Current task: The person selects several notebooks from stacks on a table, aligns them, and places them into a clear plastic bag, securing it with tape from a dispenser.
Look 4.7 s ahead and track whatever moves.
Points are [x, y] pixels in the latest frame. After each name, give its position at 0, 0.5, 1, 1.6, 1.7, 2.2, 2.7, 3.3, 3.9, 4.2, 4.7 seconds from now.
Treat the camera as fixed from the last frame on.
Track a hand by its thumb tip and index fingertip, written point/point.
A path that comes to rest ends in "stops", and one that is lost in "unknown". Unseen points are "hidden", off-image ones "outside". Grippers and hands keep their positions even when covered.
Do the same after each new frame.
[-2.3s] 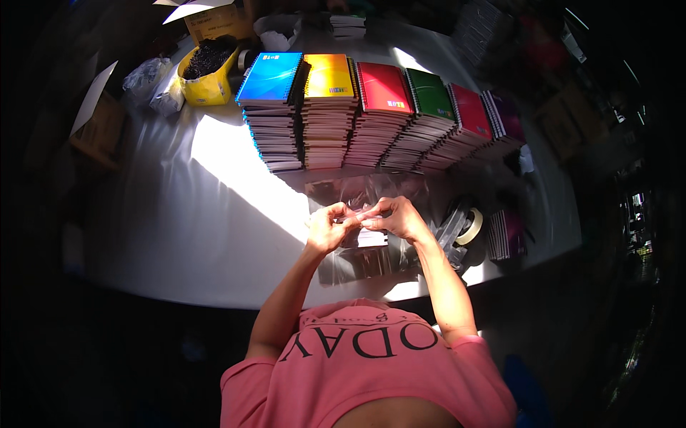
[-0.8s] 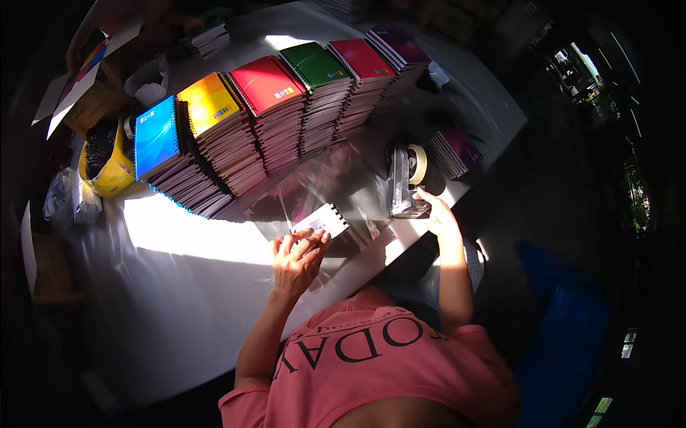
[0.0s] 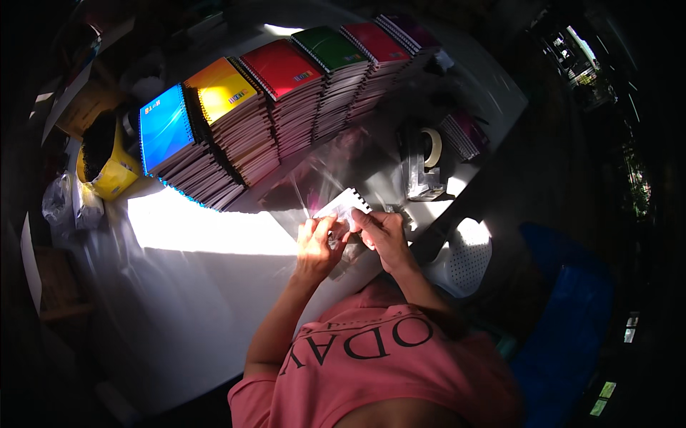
wrapped notebook pack with purple cover: [345, 214] [347, 216] [356, 219] [493, 121] [493, 116] [476, 129] stops
bundle of assorted colored spiral notebooks: hidden hidden hidden hidden hidden hidden [164, 118] [254, 292] [274, 227] [276, 220] [284, 207]
left hand: [346, 232]/[334, 215] [346, 237]/[346, 213] [352, 236]/[356, 214] [340, 242]/[327, 212] [341, 243]/[326, 208] [336, 244]/[298, 229] [228, 243]/[191, 240] [194, 287]/[229, 210] [218, 231]/[242, 193] [250, 237]/[264, 169] [262, 226]/[263, 159]
right hand: [356, 215]/[355, 234] [348, 228]/[350, 244] [377, 226]/[368, 229] [495, 134]/[490, 113] [498, 128]/[491, 109] [492, 100]/[491, 87] [180, 157]/[153, 126] [241, 124]/[209, 90] [253, 81]/[251, 58] [321, 172]/[270, 120] [299, 55]/[287, 46]

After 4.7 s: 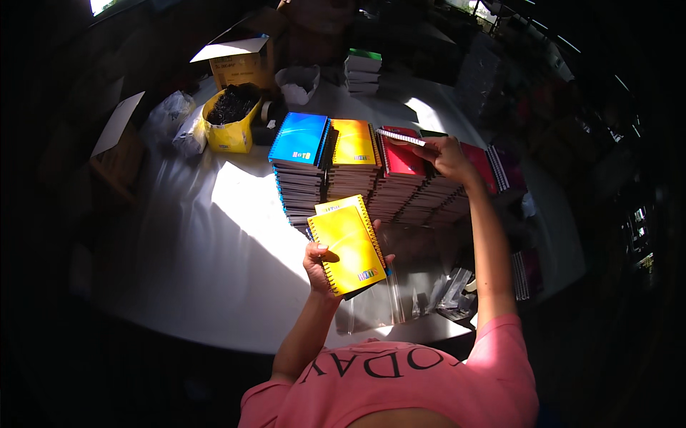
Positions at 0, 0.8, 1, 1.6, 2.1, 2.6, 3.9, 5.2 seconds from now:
bundle of assorted colored spiral notebooks: [347, 247] [365, 247] [371, 249] [378, 250] [394, 248] [399, 252] [391, 256] [387, 286]
left hand: [324, 248]/[354, 207] [338, 248]/[375, 212] [347, 247]/[382, 212] [348, 246]/[383, 219] [365, 241]/[406, 217] [373, 246]/[411, 218] [351, 250]/[393, 231] [395, 310]/[369, 266]
right hand: [418, 149]/[413, 137] [449, 183]/[444, 154] [450, 174]/[442, 152] [430, 262]/[423, 205] [489, 185]/[478, 163] [479, 195]/[473, 170] [487, 228]/[491, 209] [382, 313]/[394, 268]

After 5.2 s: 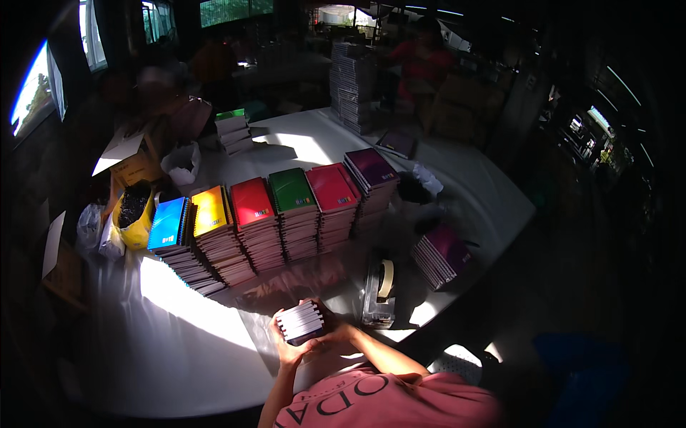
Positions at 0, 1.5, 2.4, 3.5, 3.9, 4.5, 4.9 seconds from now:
bundle of assorted colored spiral notebooks: [301, 323] [313, 304] [299, 309] stops
clear plastic wrapping sheet: [305, 297] [305, 297] [295, 333] [291, 332] [300, 329] [309, 326] [309, 327]
left hand: [314, 342]/[279, 311] [293, 344]/[268, 333] [292, 338]/[263, 305] [275, 278]/[265, 266] [301, 334]/[294, 313] stops
right hand: [312, 347]/[301, 305] [309, 307]/[310, 299] [291, 309]/[297, 303] [295, 309]/[308, 285] [302, 301]/[317, 286] [342, 315]/[362, 297] [339, 313]/[349, 294]

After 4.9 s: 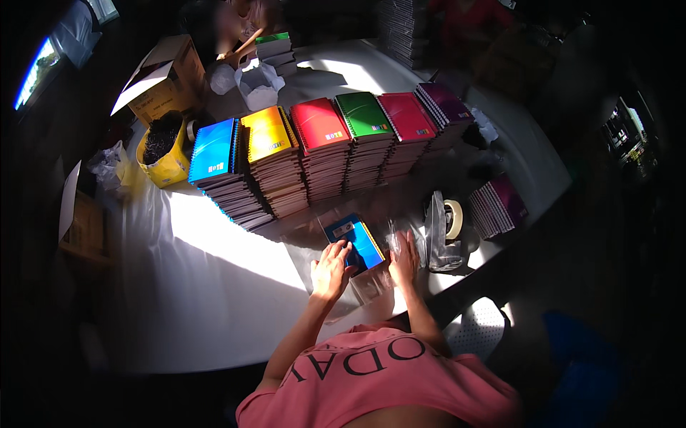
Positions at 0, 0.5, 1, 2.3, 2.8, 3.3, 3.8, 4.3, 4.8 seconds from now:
clear plastic wrapping sheet: [360, 264] [361, 265] [364, 262] [362, 262] [359, 260] [357, 257] [358, 259] [358, 262] [350, 240]
left hand: [353, 270]/[350, 245] [357, 262]/[364, 225] [353, 267]/[355, 232] [362, 258]/[331, 228] [350, 257]/[339, 229] [350, 257]/[338, 227] [352, 259]/[339, 227] [355, 258]/[340, 227] [365, 285]/[308, 252]
right hand: [390, 250]/[402, 231] [378, 250]/[377, 236] [375, 234]/[345, 222] [357, 251]/[323, 228] [367, 292]/[360, 267] [454, 248]/[449, 254] [437, 258]/[436, 251] [344, 247]/[350, 201] [359, 272]/[368, 225]

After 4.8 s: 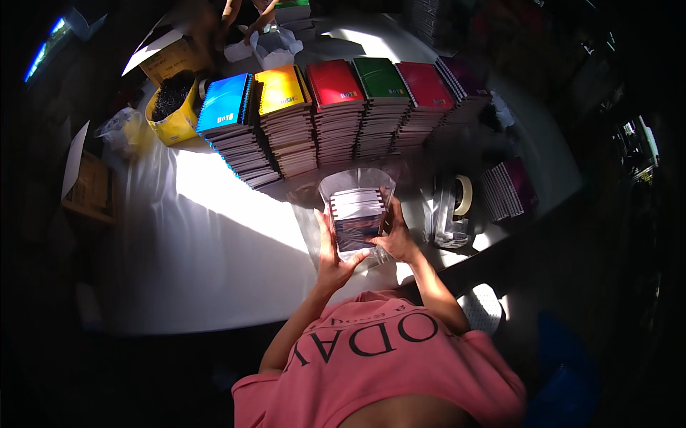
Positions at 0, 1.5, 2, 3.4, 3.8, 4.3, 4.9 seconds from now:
bundle of assorted colored spiral notebooks: [358, 217] [352, 239] [351, 233] [346, 232] [338, 230] [339, 231] [345, 235]
clear plastic wrapping sheet: [357, 203] [352, 239] [348, 242] [346, 241] [340, 240] [338, 240] [345, 242]
left hand: [368, 252]/[313, 213] [335, 272]/[351, 231] [319, 273]/[352, 236] [343, 233]/[341, 220] [335, 246]/[322, 232] [316, 213]/[318, 198] [335, 222]/[329, 197]
right hand: [363, 239]/[377, 192] [372, 256]/[356, 238] [463, 229]/[456, 234] [348, 244]/[348, 232] [339, 242]/[337, 230] [338, 225]/[336, 188] [343, 228]/[340, 219]

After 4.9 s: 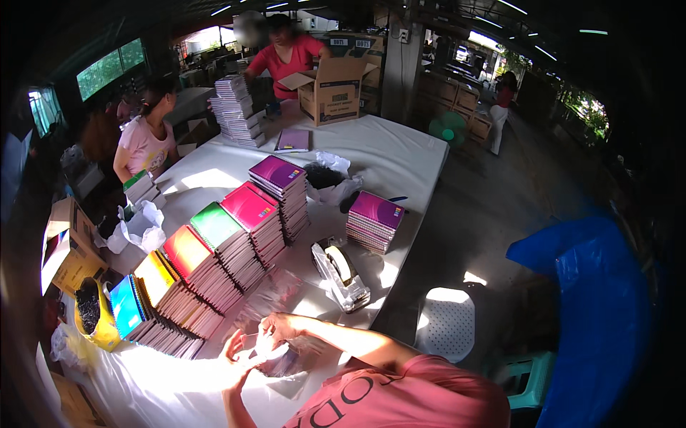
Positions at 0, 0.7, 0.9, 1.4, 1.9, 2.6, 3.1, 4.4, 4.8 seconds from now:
left hand: [258, 351]/[242, 336] [286, 368]/[234, 343] [278, 365]/[272, 353] [282, 367]/[280, 357] [286, 366]/[285, 363] [293, 365]/[274, 359] [292, 354]/[267, 339] [285, 395]/[252, 381] [290, 399]/[268, 371]
right hand: [270, 350]/[264, 345] [270, 348]/[270, 347] [295, 369]/[295, 367] [351, 281]/[348, 289] [382, 306]/[380, 302] [289, 353]/[293, 366] [297, 368]/[299, 364] [318, 377]/[301, 348] [311, 372]/[286, 358]

